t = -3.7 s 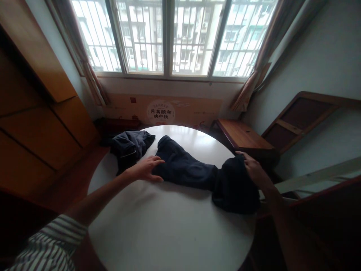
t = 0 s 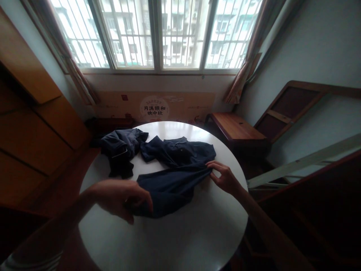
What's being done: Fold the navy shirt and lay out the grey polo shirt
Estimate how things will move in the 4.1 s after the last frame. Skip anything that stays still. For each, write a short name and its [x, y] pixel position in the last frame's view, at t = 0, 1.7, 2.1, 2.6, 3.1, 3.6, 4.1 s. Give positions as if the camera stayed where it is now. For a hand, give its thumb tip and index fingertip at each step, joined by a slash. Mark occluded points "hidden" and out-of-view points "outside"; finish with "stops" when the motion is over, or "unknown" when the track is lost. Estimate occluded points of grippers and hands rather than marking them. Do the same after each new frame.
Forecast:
navy short-sleeved shirt: [178, 173] [173, 185] [172, 176] [176, 172] [177, 190] [178, 178] [178, 176]
left hand: [134, 224]/[151, 210] [172, 151]/[170, 144] [171, 145]/[171, 141] [141, 201]/[151, 196] [151, 205]/[149, 208] [177, 141]/[175, 137] [171, 159]/[172, 156]
right hand: [210, 172]/[205, 171] [190, 154]/[185, 150] [182, 159]/[181, 157] [213, 202]/[203, 199] [221, 187]/[216, 192] [182, 145]/[185, 140] [207, 140]/[213, 133]

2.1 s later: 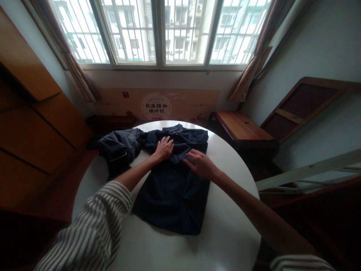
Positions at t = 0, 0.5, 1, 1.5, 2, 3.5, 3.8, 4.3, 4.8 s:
navy short-sleeved shirt: [175, 181] [179, 179] [181, 199] [181, 182] [181, 181] [189, 182] [188, 181] [185, 186] [184, 185]
left hand: [174, 146]/[174, 142] [141, 211]/[153, 205] [152, 217]/[150, 220] [180, 143]/[178, 138] [174, 163]/[175, 159] [174, 135]/[172, 131] [174, 133]/[171, 129] [181, 170]/[182, 159] [182, 169]/[182, 159]
right hand: [186, 163]/[185, 160] [221, 213]/[210, 210] [230, 198]/[225, 203] [185, 147]/[189, 141] [213, 142]/[219, 134] [148, 226]/[140, 198] [144, 261]/[128, 245] unknown

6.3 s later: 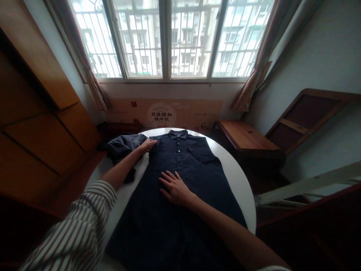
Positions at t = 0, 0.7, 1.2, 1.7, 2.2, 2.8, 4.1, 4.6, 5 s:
navy short-sleeved shirt: [180, 188] [182, 190] [181, 189] [181, 188] [181, 187] [179, 190] [178, 198] stops
left hand: [159, 143]/[156, 144] [164, 143]/[161, 146] [167, 156]/[161, 153] [147, 133]/[145, 130] [169, 148]/[169, 144] [167, 157]/[168, 152] [103, 252]/[124, 242] [136, 263]/[152, 258] [160, 259]/[164, 255]
right hand: [161, 191]/[159, 180] [160, 191]/[159, 180] [160, 191]/[158, 179] [161, 191]/[158, 179] [160, 192]/[158, 180] [176, 204]/[171, 192] outside/[237, 254] outside/[203, 260] outside/[186, 252]

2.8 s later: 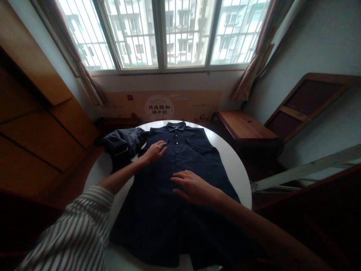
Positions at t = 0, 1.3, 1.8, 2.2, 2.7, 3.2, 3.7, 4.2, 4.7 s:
navy short-sleeved shirt: [178, 181] [177, 188] [177, 190] [177, 189] [177, 187] [177, 190] stops
left hand: [165, 149]/[166, 145] [107, 239]/[126, 229] [138, 247]/[153, 242] [160, 243]/[164, 239] [158, 242]/[168, 240] [161, 261]/[164, 260] [165, 246]/[165, 253] [165, 257]/[174, 256] [108, 250]/[132, 245]
right hand: [174, 193]/[169, 183] [250, 249]/[232, 235] [219, 262]/[201, 241] [195, 264]/[184, 236] [218, 259]/[199, 253] [230, 264]/[217, 265] [217, 256]/[208, 255] outside/[206, 270] [253, 259]/[233, 243]

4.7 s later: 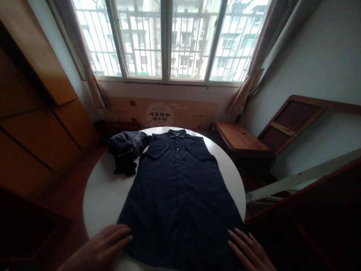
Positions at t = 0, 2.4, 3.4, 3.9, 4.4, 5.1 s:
navy short-sleeved shirt: [178, 191] [182, 154] [180, 174] stops
left hand: [110, 245]/[133, 241] [159, 132]/[158, 129] [134, 190]/[136, 194] [172, 164]/[174, 158] [162, 175]/[165, 166] [119, 204]/[131, 203]
right hand: [247, 258]/[228, 242] [205, 135]/[206, 133] [232, 200]/[219, 199] [186, 160]/[187, 152] [189, 171]/[188, 159] [243, 207]/[224, 198]

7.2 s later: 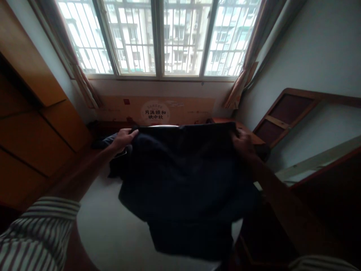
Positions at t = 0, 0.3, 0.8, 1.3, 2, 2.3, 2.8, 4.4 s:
navy short-sleeved shirt: [186, 184] [180, 182] [179, 183] [179, 181] [180, 180] [189, 180] [199, 174] [205, 179]
left hand: [139, 129]/[138, 133] [169, 162]/[172, 155] [152, 157]/[148, 150] unknown
right hand: [230, 129]/[229, 128] [187, 156]/[187, 150] [189, 161]/[189, 152] [166, 194]/[162, 180] [169, 185]/[164, 174] [188, 159]/[180, 155] [209, 158]/[206, 154] [189, 204]/[185, 182]

